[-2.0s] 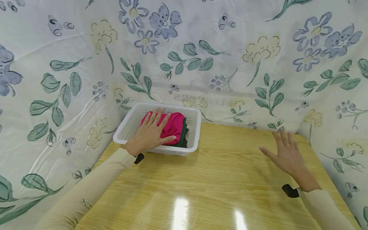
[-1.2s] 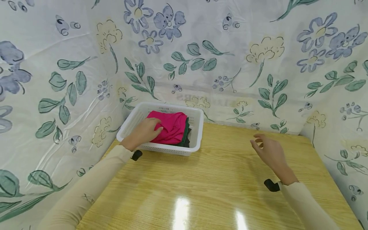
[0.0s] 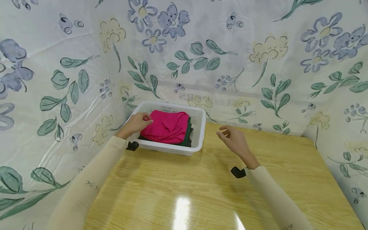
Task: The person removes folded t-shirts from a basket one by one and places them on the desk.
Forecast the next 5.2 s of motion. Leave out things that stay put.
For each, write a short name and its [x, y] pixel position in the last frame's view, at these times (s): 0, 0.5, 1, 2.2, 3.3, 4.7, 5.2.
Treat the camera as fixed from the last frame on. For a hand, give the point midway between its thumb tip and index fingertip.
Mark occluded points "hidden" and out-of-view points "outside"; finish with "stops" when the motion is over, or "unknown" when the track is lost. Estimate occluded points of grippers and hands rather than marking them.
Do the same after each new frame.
folded pink t-shirt: [167, 127] [167, 127] [167, 127] [164, 127] [165, 126] [178, 125] [186, 126]
left hand: [144, 121] [143, 121] [142, 119] [146, 120] [146, 121] [159, 120] [166, 121]
right hand: [208, 131] [192, 127] [178, 127] [165, 125] [166, 126] [181, 124] [189, 124]

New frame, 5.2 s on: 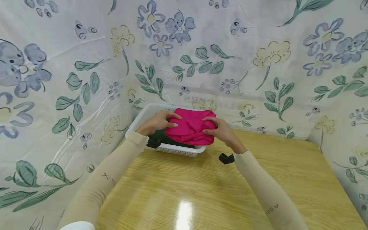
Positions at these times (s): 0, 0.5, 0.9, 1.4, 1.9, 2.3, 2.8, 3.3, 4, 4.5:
folded pink t-shirt: [190, 127] [201, 127] [208, 128] [220, 129] [229, 132] [235, 135] [239, 138] [237, 141] [237, 143] [232, 144]
left hand: [171, 122] [180, 123] [187, 123] [197, 124] [206, 127] [212, 129] [216, 134] [214, 135] [211, 138] [212, 135]
right hand: [193, 126] [203, 127] [210, 127] [220, 128] [229, 131] [233, 134] [236, 137] [232, 139] [233, 140] [239, 136]

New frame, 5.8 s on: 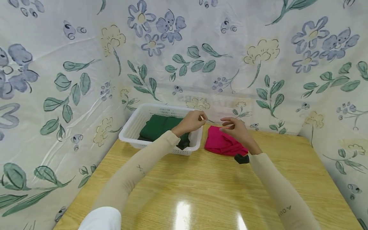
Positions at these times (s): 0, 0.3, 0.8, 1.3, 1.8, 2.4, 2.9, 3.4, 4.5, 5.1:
left hand: [197, 121] [188, 121] [173, 119] [162, 117] [150, 118] [146, 122] [144, 124] [147, 122] [146, 120] [149, 116]
right hand: [210, 124] [203, 124] [189, 124] [174, 127] [169, 130] [169, 131] [168, 132] [168, 132] [168, 128] [173, 123]

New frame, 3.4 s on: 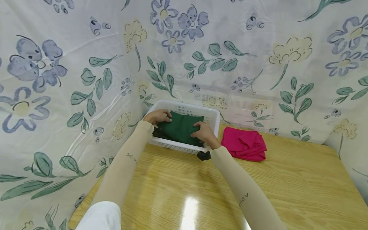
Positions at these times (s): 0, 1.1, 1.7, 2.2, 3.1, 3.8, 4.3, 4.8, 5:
folded dark green t-shirt: [181, 127] [179, 128] [185, 123] [191, 123] [205, 123] [221, 124] [237, 126] [250, 129] [256, 130]
left hand: [163, 119] [162, 117] [165, 113] [169, 112] [181, 113] [194, 113] [205, 115] [218, 119] [223, 120]
right hand: [183, 130] [183, 126] [189, 122] [194, 120] [209, 121] [222, 122] [235, 124] [249, 128] [254, 129]

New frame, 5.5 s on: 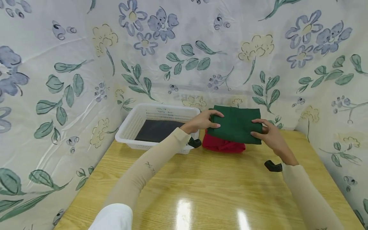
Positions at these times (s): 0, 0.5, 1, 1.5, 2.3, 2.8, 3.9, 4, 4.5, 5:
folded dark green t-shirt: [236, 125] [246, 127] [258, 130] [266, 135] [268, 139] [268, 141] [265, 143] stops
left hand: [212, 121] [222, 124] [236, 128] [244, 134] [245, 137] [243, 137] [228, 124] [225, 124] [212, 121] [199, 118]
right hand: [241, 126] [251, 129] [263, 132] [270, 137] [270, 141] [271, 142] [261, 128] [257, 127] [242, 124] [225, 122]

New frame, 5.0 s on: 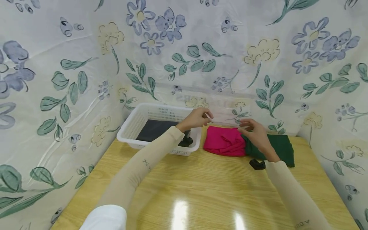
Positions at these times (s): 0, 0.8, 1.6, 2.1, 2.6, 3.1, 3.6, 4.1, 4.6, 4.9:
left hand: [202, 119] [180, 118] [156, 117] [149, 118] [144, 119] [144, 125] [145, 127] [145, 129] [144, 127] [144, 124]
right hand: [229, 125] [200, 128] [178, 127] [169, 129] [167, 129] [167, 134] [167, 135] [164, 134] [164, 132] [164, 129]

